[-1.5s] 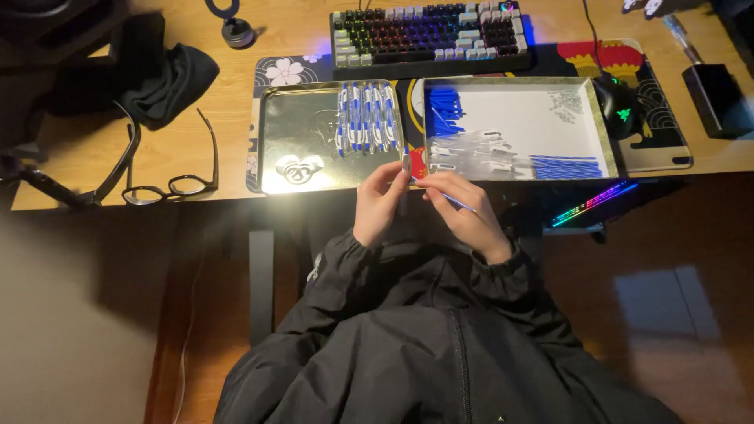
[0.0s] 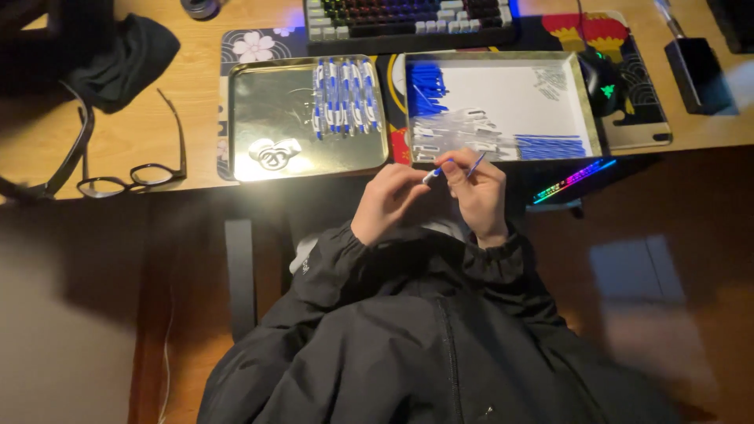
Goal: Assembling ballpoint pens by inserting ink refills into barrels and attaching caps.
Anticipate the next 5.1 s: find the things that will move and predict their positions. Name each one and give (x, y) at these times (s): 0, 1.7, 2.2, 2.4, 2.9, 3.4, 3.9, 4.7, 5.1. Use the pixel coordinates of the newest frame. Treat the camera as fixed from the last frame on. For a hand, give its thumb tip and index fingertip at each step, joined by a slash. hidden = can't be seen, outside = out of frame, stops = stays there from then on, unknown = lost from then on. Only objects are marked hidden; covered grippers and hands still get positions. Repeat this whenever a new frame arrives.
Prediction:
thin blue ink refill: (474, 166) (514, 154) (551, 130) (641, 119) (626, 137) (548, 126) (472, 129) (594, 73) (596, 46)
clear pen barrel with white clip: (429, 179) (451, 161) (513, 121) (589, 101) (602, 108) (525, 110) (441, 128) hidden hidden
thin blue ink refill: hidden (442, 163) (445, 160) (439, 150) (421, 125) (411, 120) (412, 135) (446, 142) (446, 143)
left hand: (430, 188)/(432, 178) (413, 173)/(415, 163) (418, 180)/(425, 177) (409, 174)/(420, 178) (396, 164)/(405, 165) (396, 161)/(406, 162) (399, 160)/(404, 160) (416, 173)/(420, 178) (415, 172)/(421, 176)
right hand: (443, 159)/(437, 162) (472, 153)/(473, 145) (516, 121)/(516, 108) (580, 107)/(579, 96) (590, 114)/(619, 93) (528, 130)/(522, 119) (461, 136)/(463, 123) (583, 83)/(577, 91) (586, 55)/(577, 51)

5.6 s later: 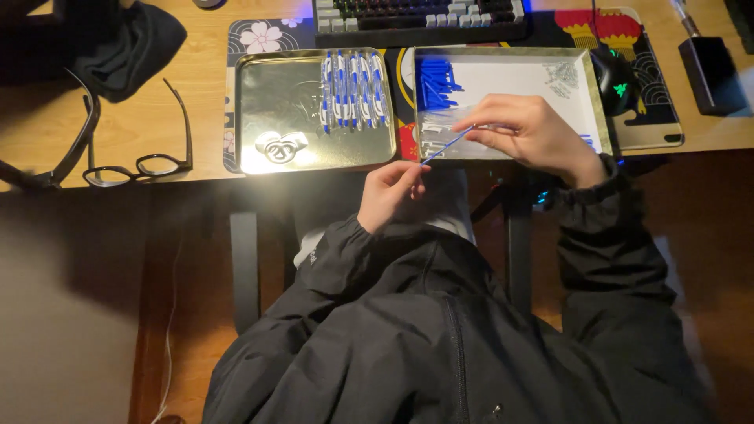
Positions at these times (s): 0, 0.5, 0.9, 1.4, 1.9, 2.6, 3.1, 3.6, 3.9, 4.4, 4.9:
thin blue ink refill: (495, 127) (574, 85) (551, 113) (549, 118) (614, 156) (596, 142) (544, 155) (494, 180) (496, 176) (466, 187) (451, 193)
thin blue ink refill: (449, 144) (560, 103) (556, 143) (548, 144) hidden hidden hidden hidden hidden hidden hidden
clear pen barrel with white clip: (324, 95) (324, 95) (324, 95) (324, 95) (322, 96) (316, 96) (420, 168) (430, 177) (406, 180) (422, 183) (417, 171)
blue pen clicker: hidden hidden hidden hidden hidden hidden hidden (378, 162) (393, 142) (398, 152) (391, 151)
left hand: (419, 167)/(428, 168) (418, 165)/(434, 173) (417, 165)/(432, 173) (368, 137)/(385, 140) (329, 120)/(333, 128) (311, 124)/(306, 117) (419, 186)/(431, 167) (410, 172)/(405, 139) (407, 165)/(404, 148) (419, 174)/(415, 164) (414, 166)/(404, 158)
right hand: (466, 134)/(457, 132) (567, 97)/(566, 91) (542, 130)/(542, 127) (540, 123)/(547, 134) (580, 144)/(559, 156) (568, 125)/(548, 139) (534, 148)/(503, 144) (478, 177)/(461, 177) (485, 171)/(463, 172) (451, 180)/(433, 177) (433, 183)/(422, 176)

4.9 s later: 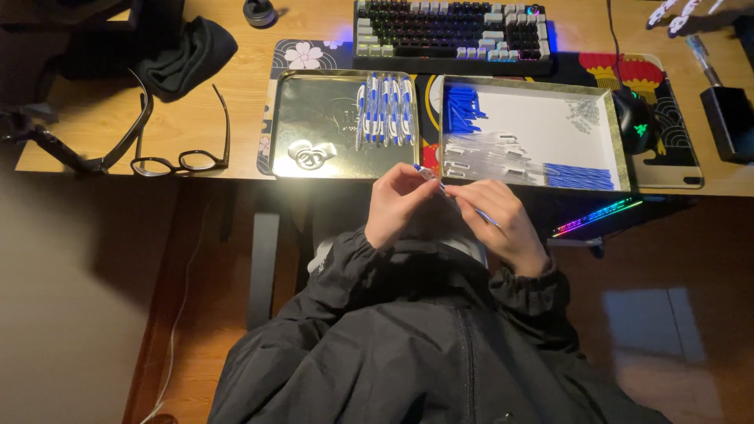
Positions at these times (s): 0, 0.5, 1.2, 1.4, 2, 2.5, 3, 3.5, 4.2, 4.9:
thin blue ink refill: (474, 210) (501, 193) (495, 202) (511, 207) (490, 82) (488, 166) (531, 154) (592, 118) (531, 127) (518, 130)
clear pen barrel with white clip: (441, 188) (449, 201) (452, 202) (458, 207) (464, 198) (433, 186) (478, 160) (555, 95) (499, 133) (498, 130)
thin blue ink refill: hidden hidden hidden hidden hidden hidden (469, 167) (473, 164) (452, 147) (457, 155)
blue pen clicker: (417, 167) (428, 181) (462, 198) (473, 199) (471, 92) hidden hidden hidden hidden hidden
left hand: (439, 183)/(430, 175) (457, 203)/(453, 187) (458, 211)/(450, 200) (464, 218)/(461, 208) (464, 211)/(467, 201) (427, 173)/(418, 150) (446, 190)/(452, 190) (450, 189)/(458, 195) (436, 178)/(445, 181) (443, 184)/(450, 189)
right hand: (457, 199)/(446, 191) (507, 181)/(474, 179) (455, 205)/(453, 192) (468, 202)/(467, 193) (460, 100)/(470, 92) (451, 182)/(441, 165) (481, 158)/(476, 148) (562, 101)/(551, 110) (512, 144)/(512, 136) (491, 142)/(481, 130)

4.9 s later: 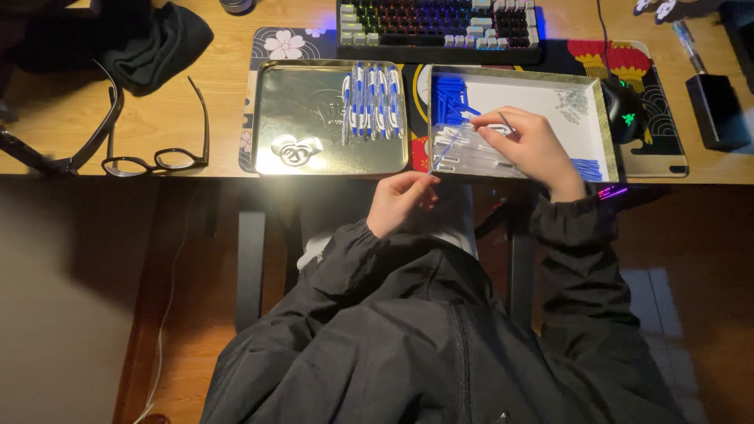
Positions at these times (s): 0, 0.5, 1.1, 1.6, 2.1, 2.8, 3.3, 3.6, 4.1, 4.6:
thin blue ink refill: (507, 122) (632, 85) (615, 60) (492, 168) (606, 108) (567, 138) (573, 140) (583, 127) (610, 155) (517, 185)
thin blue ink refill: (445, 148) (458, 149) (455, 151) (449, 176) (585, 120) (565, 155) hidden hidden hidden hidden
clear pen barrel with white clip: (345, 107) (345, 107) (345, 107) (345, 107) (345, 107) (345, 107) (345, 107) (344, 108) (340, 89) (481, 195)
blue pen clicker: hidden hidden hidden hidden hidden hidden hidden hidden (346, 54) (390, 101)
left hand: (431, 179)/(439, 183) (434, 181)/(442, 189) (434, 181)/(442, 190) (440, 190)/(451, 189) (440, 186)/(449, 198) (439, 186)/(450, 195) (403, 159)/(400, 128) (350, 121)/(343, 121) (343, 129)/(344, 117) (453, 209)/(464, 198)
right hand: (480, 136)/(470, 123) (589, 79)/(588, 60) (600, 68)/(591, 70) (459, 170)/(449, 167) (581, 117)/(577, 106) (556, 151)/(557, 152) (563, 142)/(571, 146) (567, 133)/(560, 140) (572, 163)/(552, 164) (478, 190)/(476, 183)

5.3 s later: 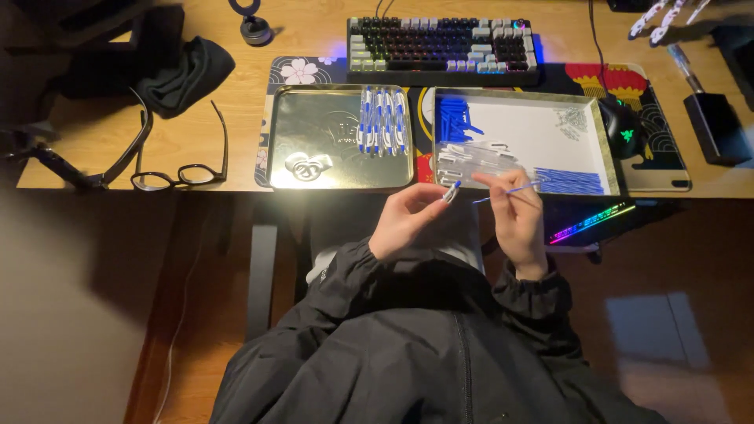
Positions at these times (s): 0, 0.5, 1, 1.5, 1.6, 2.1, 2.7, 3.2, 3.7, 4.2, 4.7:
thin blue ink refill: (505, 193) (497, 213) (478, 219) (489, 211) (499, 204) (502, 206) (512, 102) (471, 96) (481, 170) (529, 146) (670, 92)
clear pen barrel with white clip: (450, 194) (450, 208) (444, 204) (444, 207) (446, 209) (457, 210) (466, 213) (463, 213) (434, 200) (466, 166) (584, 97)
blue pen clicker: (457, 184) (429, 176) (417, 172) (423, 188) (431, 190) (465, 203) (480, 113) (455, 109) hidden hidden hidden
left hand: (448, 204)/(451, 189) (449, 201)/(446, 185) (436, 192)/(431, 184) (447, 208)/(444, 197) (451, 209)/(449, 196) (460, 221)/(459, 208) (463, 227)/(465, 219) (458, 224)/(461, 215) (420, 184)/(416, 157) (438, 191)/(443, 187) (446, 202)/(455, 205)
right hand: (493, 189)/(470, 179) (468, 203)/(454, 196) (449, 207)/(440, 199) (468, 203)/(448, 200) (487, 191)/(460, 192) (464, 198)/(461, 194) (479, 118)/(474, 106) (459, 104)/(455, 103) (450, 182)/(447, 174) (464, 159)/(469, 149) (606, 79)/(603, 94)

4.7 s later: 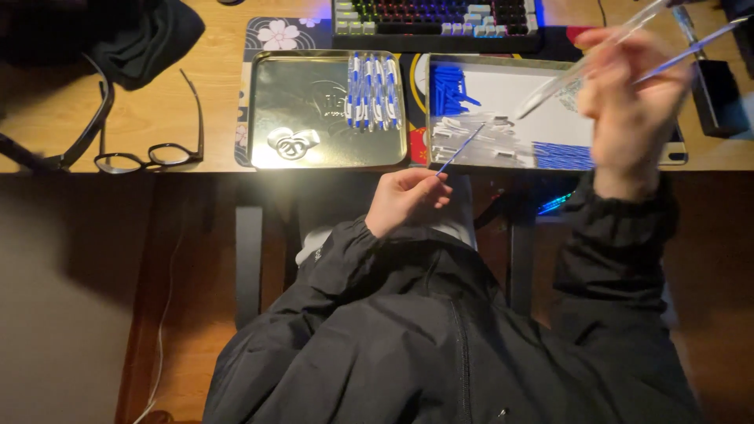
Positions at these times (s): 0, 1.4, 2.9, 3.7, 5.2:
thin blue ink refill: (683, 54) hidden hidden (606, 106) (609, 158)
thin blue ink refill: (462, 147) (442, 127) (448, 143) (596, 125) hidden
clear pen with blue clicker: (350, 94) (350, 94) (350, 94) (350, 94) (347, 122)
left hand: (435, 178)/(445, 180) (423, 164)/(433, 171) (433, 175)/(442, 175) (351, 114)/(354, 106) (356, 142)/(353, 119)
right hand: (614, 40)/(609, 58) (481, 82)/(462, 91) (464, 133)/(455, 136) (584, 115)/(582, 110) (591, 139)/(563, 150)

